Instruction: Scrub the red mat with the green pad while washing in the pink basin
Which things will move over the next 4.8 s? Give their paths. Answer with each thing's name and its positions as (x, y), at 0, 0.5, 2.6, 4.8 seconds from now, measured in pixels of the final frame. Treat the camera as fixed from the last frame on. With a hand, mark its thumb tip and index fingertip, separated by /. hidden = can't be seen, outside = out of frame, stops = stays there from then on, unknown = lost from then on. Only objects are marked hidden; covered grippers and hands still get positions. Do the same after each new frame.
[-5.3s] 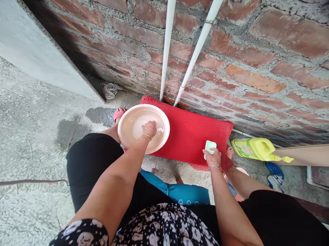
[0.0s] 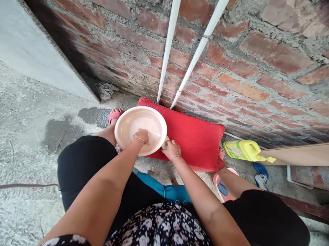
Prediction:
light green scrub brush: (166, 143) (214, 162) (196, 138) (177, 117)
right hand: (163, 150)/(166, 145) (206, 156)/(210, 159) (191, 139)/(196, 139) (173, 121)/(176, 119)

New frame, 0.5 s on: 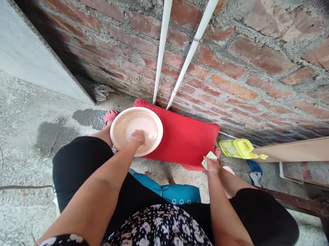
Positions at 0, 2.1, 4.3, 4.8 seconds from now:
light green scrub brush: (209, 161) (192, 138) (172, 118) (187, 119)
right hand: (202, 155)/(205, 157) (187, 139)/(191, 138) (168, 121)/(172, 119) (183, 123)/(187, 120)

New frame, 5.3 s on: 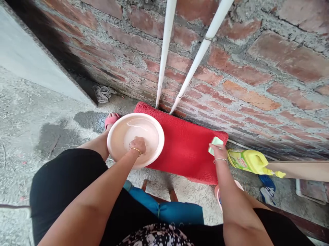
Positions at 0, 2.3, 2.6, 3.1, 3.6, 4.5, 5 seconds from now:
light green scrub brush: (216, 146) (212, 161) (168, 149) (207, 162) (179, 162) (187, 161) (174, 149)
right hand: (209, 143)/(213, 146) (205, 160)/(210, 162) (162, 153)/(166, 151) (200, 165)/(205, 164) (175, 168)/(178, 166) (182, 163)/(187, 163) (169, 155)/(173, 152)

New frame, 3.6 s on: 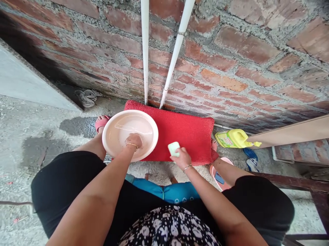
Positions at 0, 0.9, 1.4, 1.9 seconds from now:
light green scrub brush: (174, 150) (182, 147) (168, 139) (206, 147)
right hand: (172, 156)/(175, 153) (178, 150)/(182, 150) (164, 145)/(168, 143) (198, 147)/(202, 148)

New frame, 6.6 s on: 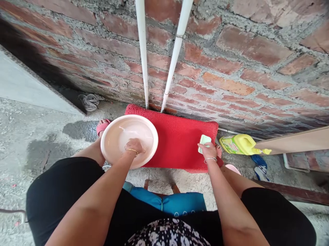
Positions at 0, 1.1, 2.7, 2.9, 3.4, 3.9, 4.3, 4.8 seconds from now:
light green scrub brush: (205, 143) (217, 136) (155, 118) (168, 119) (209, 132) (162, 129) (211, 140) (164, 137)
right hand: (199, 144)/(203, 145) (207, 135)/(212, 137) (151, 124)/(155, 121) (165, 125)/(168, 122) (202, 133)/(207, 133) (160, 135)/(163, 132) (206, 142)/(210, 142) (160, 140)/(163, 139)

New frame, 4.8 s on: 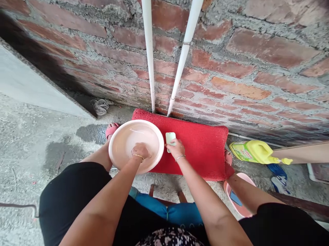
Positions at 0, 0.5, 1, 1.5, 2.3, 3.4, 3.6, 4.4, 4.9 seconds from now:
light green scrub brush: (171, 141) (201, 147) (190, 151) (173, 148) (180, 158) (184, 166) (164, 162) (220, 171) (166, 152)
right hand: (166, 145)/(170, 144) (195, 149)/(200, 148) (184, 153)/(189, 154) (168, 153)/(173, 151) (174, 160)/(179, 161) (179, 169)/(184, 170) (156, 167)/(162, 168) (212, 171)/(219, 172) (159, 156)/(163, 154)

